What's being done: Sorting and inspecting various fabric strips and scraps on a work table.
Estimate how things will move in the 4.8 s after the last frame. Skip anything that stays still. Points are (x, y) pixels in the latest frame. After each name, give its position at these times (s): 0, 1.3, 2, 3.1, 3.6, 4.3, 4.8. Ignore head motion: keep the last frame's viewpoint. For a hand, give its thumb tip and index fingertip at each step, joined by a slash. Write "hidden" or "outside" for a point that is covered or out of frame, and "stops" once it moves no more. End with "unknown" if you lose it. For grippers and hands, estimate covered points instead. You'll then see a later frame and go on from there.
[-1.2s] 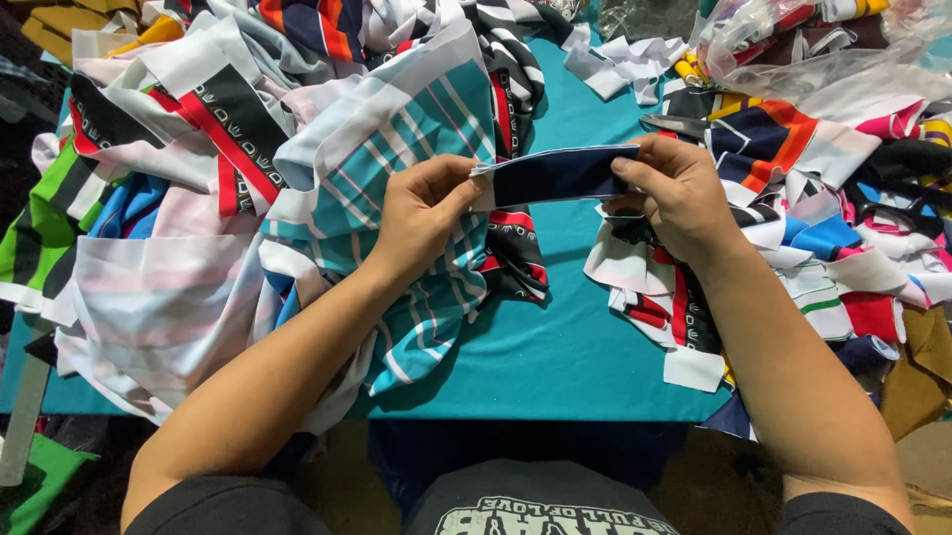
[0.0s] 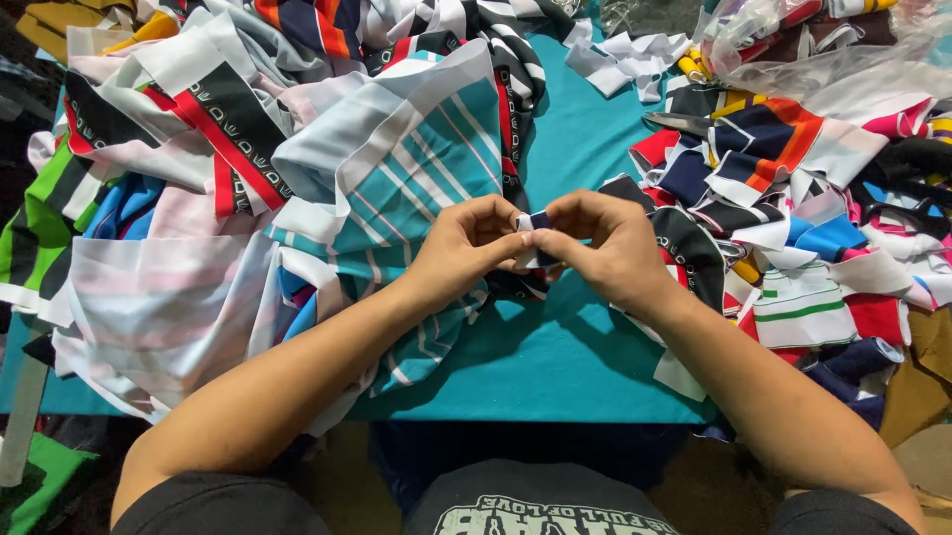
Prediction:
navy fabric strip with white edges: (535, 238) (530, 237) (553, 249) (574, 208) (590, 199) (585, 199) (582, 203)
left hand: (537, 236)/(531, 228) (528, 221)/(531, 223) (536, 254)/(549, 243) (578, 229)/(601, 179) (566, 200)/(580, 193) (567, 207)/(572, 203) (567, 202)/(571, 198)
right hand: (537, 233)/(540, 219) (541, 233)/(537, 224) (550, 255)/(543, 239) (577, 210)/(583, 204) (581, 208)/(585, 192) (588, 214)/(579, 185) (592, 208)/(582, 193)

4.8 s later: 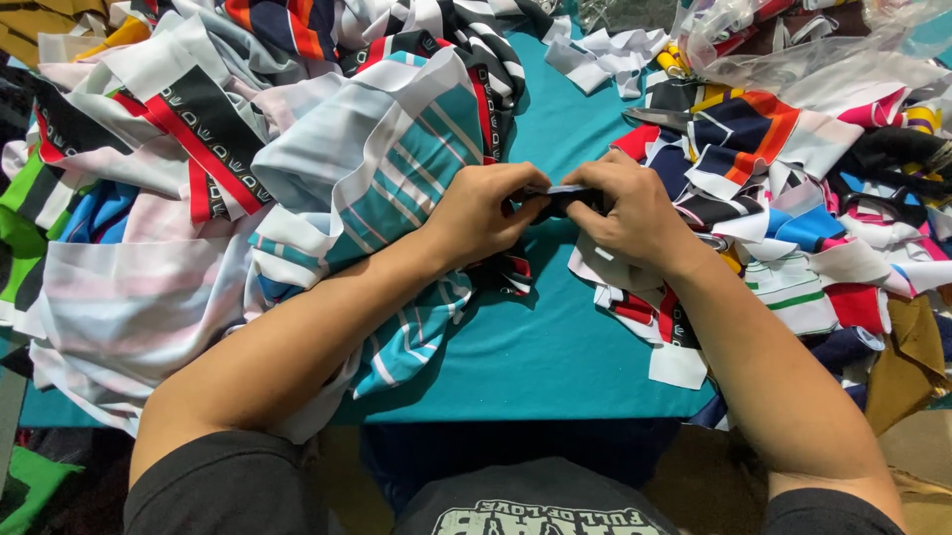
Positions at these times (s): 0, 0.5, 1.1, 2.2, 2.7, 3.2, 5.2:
navy fabric strip with white edges: (562, 199) (565, 195) (562, 206) (561, 198) (558, 200) (555, 188) (660, 188)
left hand: (547, 198)/(550, 194) (538, 199)/(546, 190) (558, 205)/(562, 194) (542, 175)/(552, 165) (543, 188)/(554, 181) (545, 183)/(551, 175) (666, 193)/(679, 177)
right hand: (573, 204)/(563, 190) (578, 199)/(571, 177) (567, 187)/(565, 177) (576, 181)/(565, 171) (581, 193)/(555, 186) (562, 191)/(554, 170) (851, 50)/(836, 30)

